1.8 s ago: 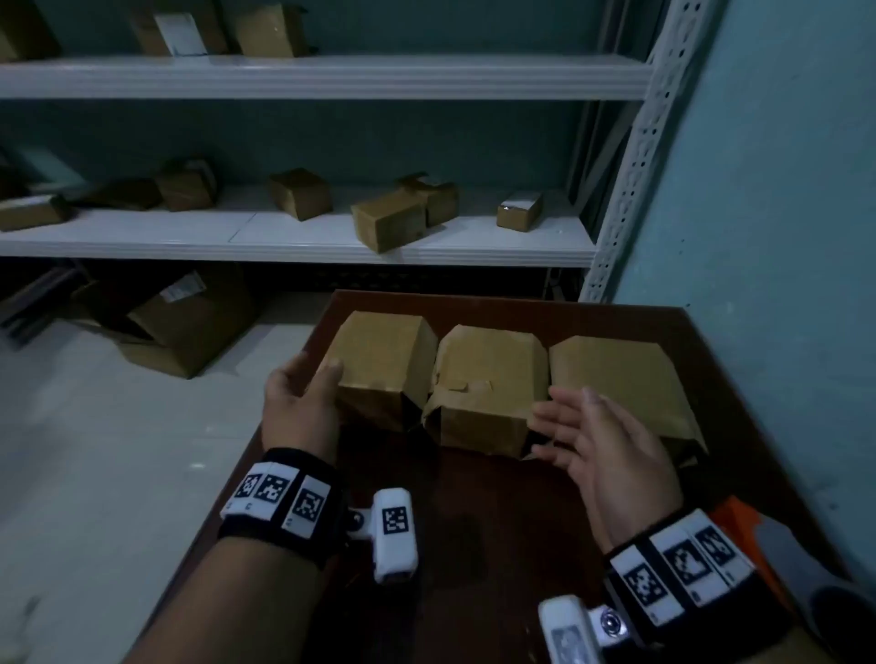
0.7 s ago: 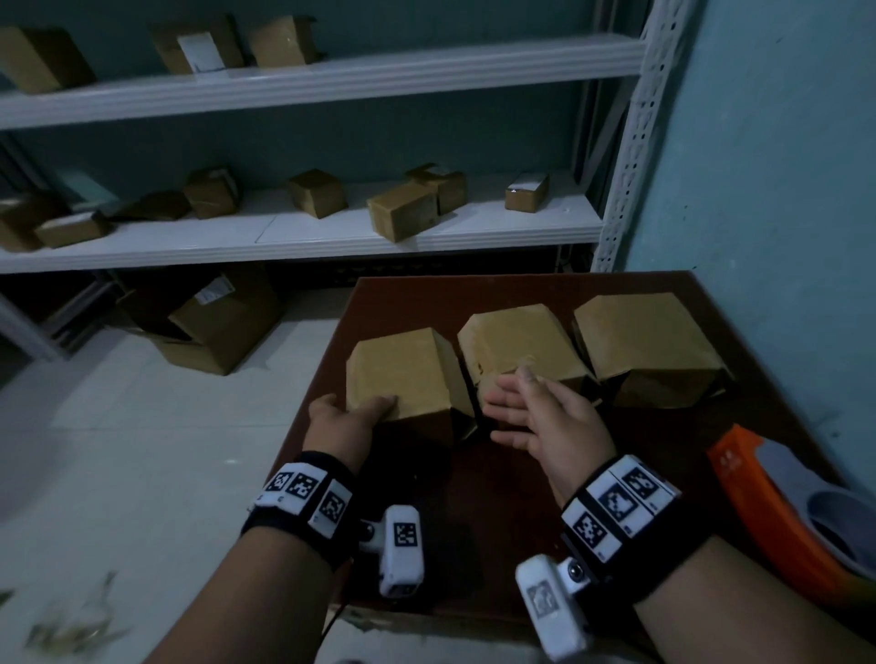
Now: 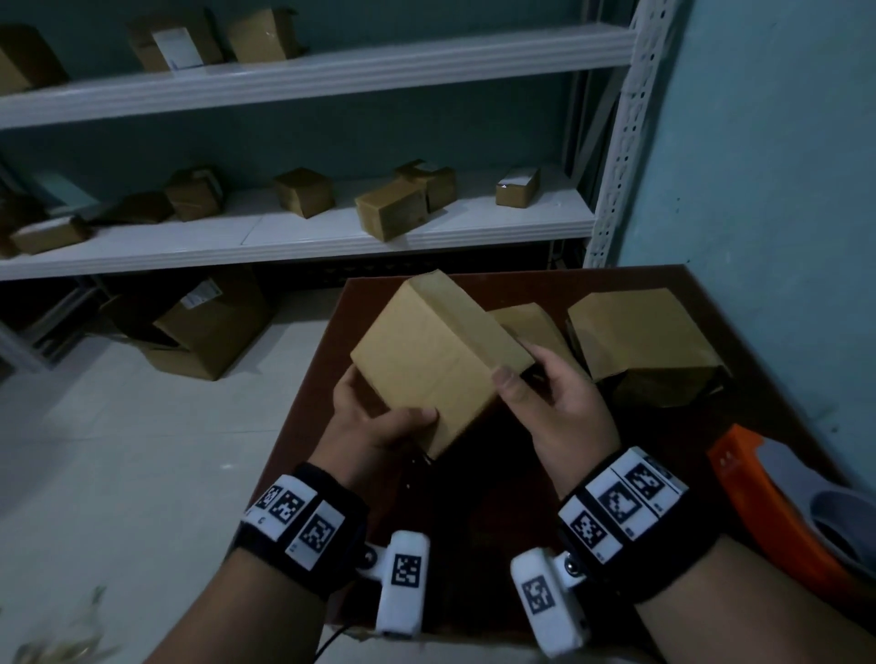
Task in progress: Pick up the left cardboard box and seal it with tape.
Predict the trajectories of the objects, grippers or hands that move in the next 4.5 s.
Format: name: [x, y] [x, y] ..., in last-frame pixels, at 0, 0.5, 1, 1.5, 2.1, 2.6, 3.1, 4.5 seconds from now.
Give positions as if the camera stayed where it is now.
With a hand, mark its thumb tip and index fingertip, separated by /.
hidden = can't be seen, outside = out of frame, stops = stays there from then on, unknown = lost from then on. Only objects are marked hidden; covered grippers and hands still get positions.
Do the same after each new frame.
small brown cardboard box: [438, 361] [489, 411] [564, 474] [577, 471] [585, 461] [610, 454] [624, 453] [620, 484]
orange tape dispenser: [801, 511] [801, 511] [801, 511] [801, 511] [801, 511] [767, 503] [739, 488] [651, 397]
left hand: [437, 423]/[373, 362] [407, 349]/[404, 349] [509, 403]/[522, 413] [536, 410]/[529, 410] [530, 406]/[524, 406] [563, 398]/[554, 401] [575, 399]/[566, 403] [555, 375]/[561, 389]
right hand: [500, 372]/[508, 341] [538, 406]/[547, 351] [605, 439]/[585, 411] [615, 436]/[588, 402] [636, 423]/[606, 388] [784, 434]/[789, 412] [746, 507]/[795, 441] [614, 336]/[673, 386]

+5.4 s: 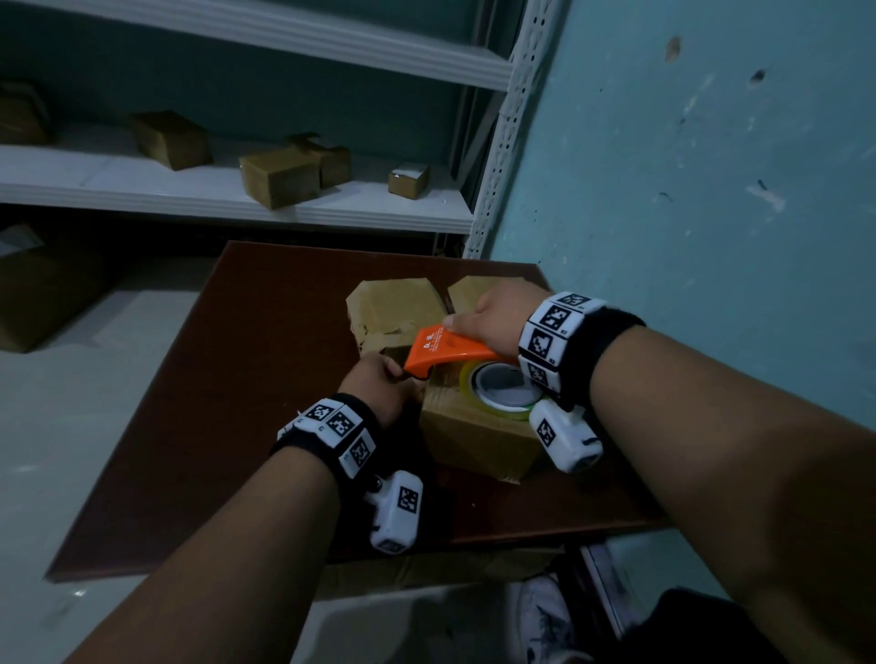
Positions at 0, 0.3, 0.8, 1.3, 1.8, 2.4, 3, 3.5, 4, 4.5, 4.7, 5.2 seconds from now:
small brown cardboard box: [475, 427] [476, 429] [475, 426] [479, 426] [476, 425] [477, 425] [492, 425] [492, 417] [490, 418] [481, 414] stops
orange tape dispenser: [474, 364] [472, 365] [472, 364] [471, 364] [470, 364] [473, 363] [498, 366] [563, 384] [567, 393] [559, 394] [578, 399] [605, 413]
left hand: [418, 377]/[402, 374] [424, 378]/[404, 389] [414, 372]/[418, 370] [417, 379]/[423, 381] [418, 379]/[426, 377] [478, 429]/[458, 370] [492, 414]/[453, 360] [496, 417]/[452, 361] [481, 350]/[456, 360] [470, 358]/[447, 365] [472, 360]/[443, 362] [468, 352]/[441, 363]
right hand: [440, 315]/[484, 339] [438, 315]/[481, 336] [437, 316]/[481, 336] [439, 317]/[484, 331] [442, 316]/[482, 330] [441, 316]/[486, 333] [465, 315]/[506, 327] [521, 333]/[568, 361] [530, 345]/[562, 370] [523, 346]/[555, 372] [541, 351]/[571, 374] [571, 369]/[594, 388]

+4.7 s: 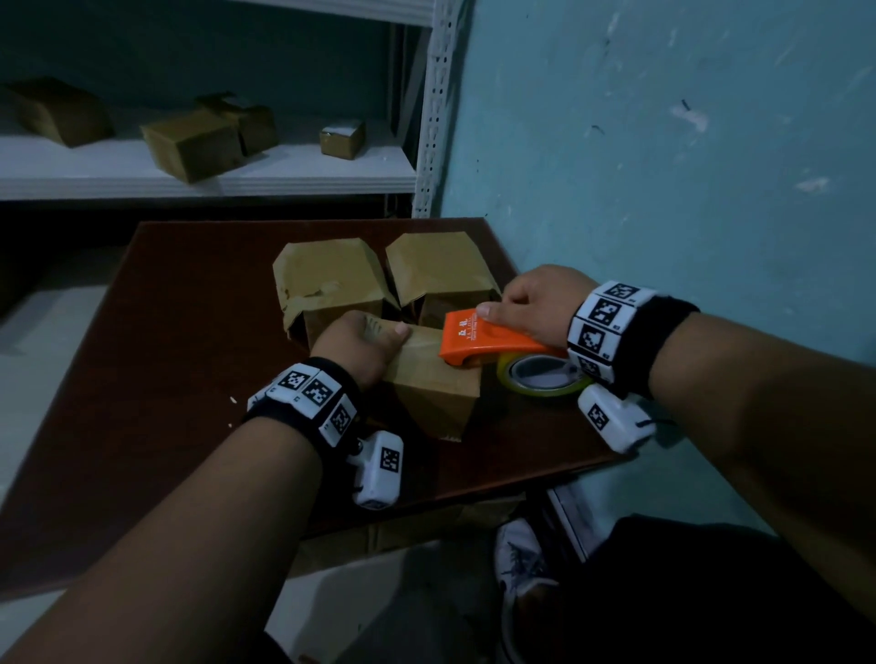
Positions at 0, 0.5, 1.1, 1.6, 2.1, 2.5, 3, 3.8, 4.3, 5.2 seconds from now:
small brown cardboard box: [423, 376] [424, 375] [403, 371] stops
orange tape dispenser: [511, 349] [541, 360] [508, 359] [539, 364] [541, 375] [534, 397] [518, 357] [539, 359] stops
left hand: [406, 322]/[380, 328] [400, 315]/[377, 330] [439, 325]/[401, 316] [436, 330]/[396, 331] [437, 330]/[394, 334] [436, 328]/[393, 331] [438, 328]/[394, 333] [430, 327]/[384, 337] [429, 325]/[383, 338] [417, 308]/[384, 319]
right hand: [472, 304]/[507, 325] [506, 319]/[533, 337] [474, 317]/[505, 338] [506, 326]/[537, 342] [500, 338]/[542, 352] [502, 359]/[537, 353] [516, 362]/[534, 342] [470, 330]/[453, 384] [446, 335]/[424, 358] [455, 305]/[443, 308]

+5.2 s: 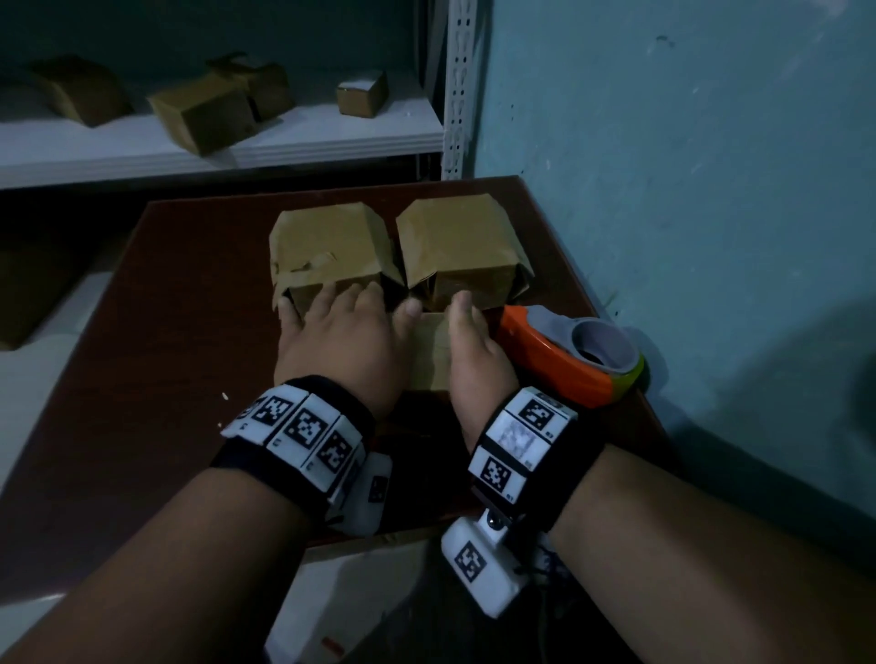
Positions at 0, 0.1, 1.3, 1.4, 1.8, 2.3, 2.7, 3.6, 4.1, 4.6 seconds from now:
small brown cardboard box: [408, 367] [386, 365] [377, 353] [373, 357] [394, 371] [420, 366] [422, 368] [426, 394] stops
orange tape dispenser: [572, 353] [572, 353] [572, 353] [572, 353] [572, 353] [565, 345] [566, 338] [557, 313] [544, 362] [544, 369]
left hand: [414, 296]/[385, 306] [346, 250]/[363, 283] [323, 350]/[294, 331] [328, 352]/[292, 338] [364, 344]/[346, 325] [352, 335]/[330, 307] [401, 349]/[376, 292] [425, 317]/[393, 239] [449, 335]/[421, 347] [439, 329]/[421, 363]
right hand: [462, 291]/[453, 292] [445, 295]/[436, 293] [448, 324]/[447, 308] [442, 332]/[446, 310] [435, 350]/[447, 362] [530, 319]/[549, 314] [551, 357]/[584, 316] [573, 340]/[574, 256] [554, 388]/[541, 301] [552, 384]/[537, 310]

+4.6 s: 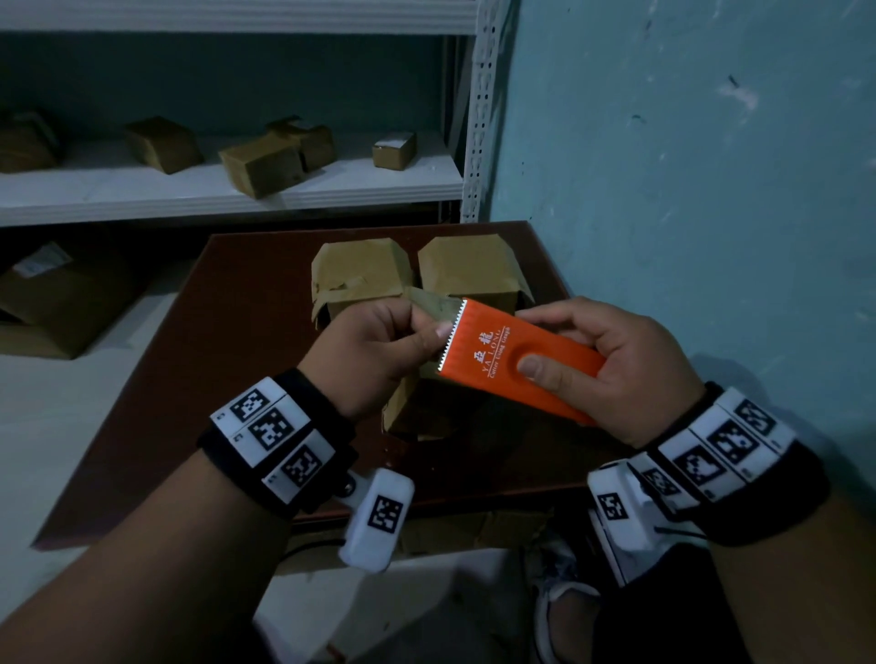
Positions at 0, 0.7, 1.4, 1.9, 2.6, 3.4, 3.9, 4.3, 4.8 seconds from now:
small brown cardboard box: [426, 372] [426, 372] [426, 372] [434, 346] [408, 345] [406, 344] [405, 347] stops
orange tape dispenser: [524, 359] [553, 377] [563, 394] [541, 379] [513, 371] [515, 355] [527, 349] [525, 368] [543, 366]
left hand: [446, 325]/[431, 353] [430, 356]/[422, 371] [416, 375]/[409, 390] [411, 381]/[433, 317] [438, 385]/[413, 344] [435, 389]/[405, 373] [424, 366]/[404, 372] [413, 344]/[399, 352] [425, 390]/[411, 345]
right hand: [526, 363]/[520, 313] [543, 390]/[543, 340] [552, 406]/[562, 366] [530, 388]/[537, 351] [503, 383]/[504, 336] [505, 355]/[514, 319] [514, 350]/[532, 330] [509, 373]/[530, 344] [444, 329]/[469, 378]

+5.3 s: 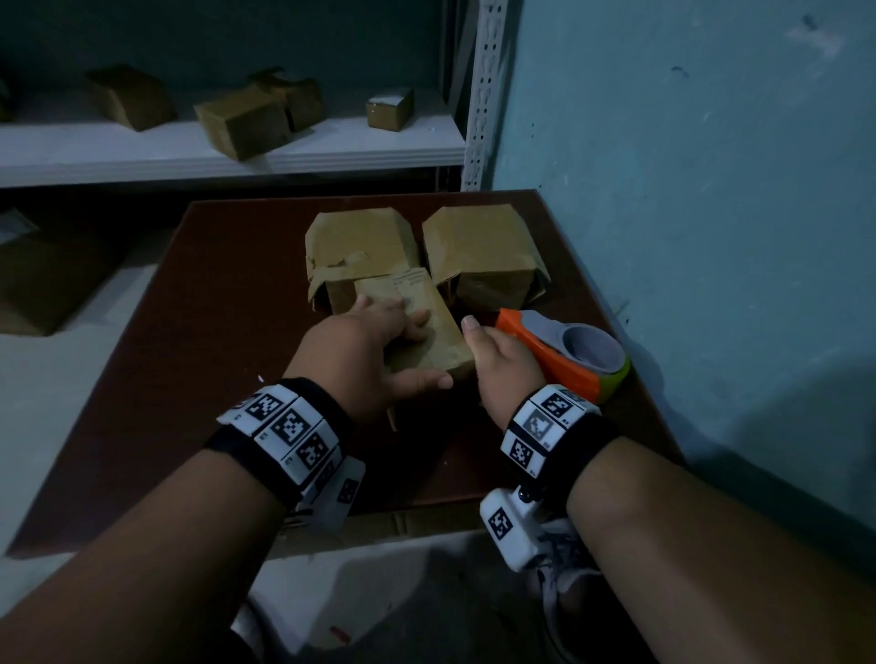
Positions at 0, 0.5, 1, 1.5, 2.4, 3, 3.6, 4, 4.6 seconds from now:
small brown cardboard box: [416, 333] [412, 334] [408, 335] [409, 332] [415, 332] [415, 332] [393, 346] [405, 326] [419, 338]
left hand: [447, 384]/[424, 331] [441, 389]/[420, 328] [438, 394]/[405, 279] [406, 319]/[352, 280] [396, 310]/[363, 284] [399, 313]/[369, 286] [462, 359]/[394, 285] [396, 379]/[430, 336] [391, 372]/[431, 314]
right hand: [464, 317]/[450, 354] [472, 300]/[454, 313] [435, 316]/[431, 293] [448, 301]/[440, 284] [414, 379]/[458, 294] [434, 349]/[454, 293] [496, 292]/[458, 305] [513, 289]/[487, 294] [473, 332]/[473, 287]

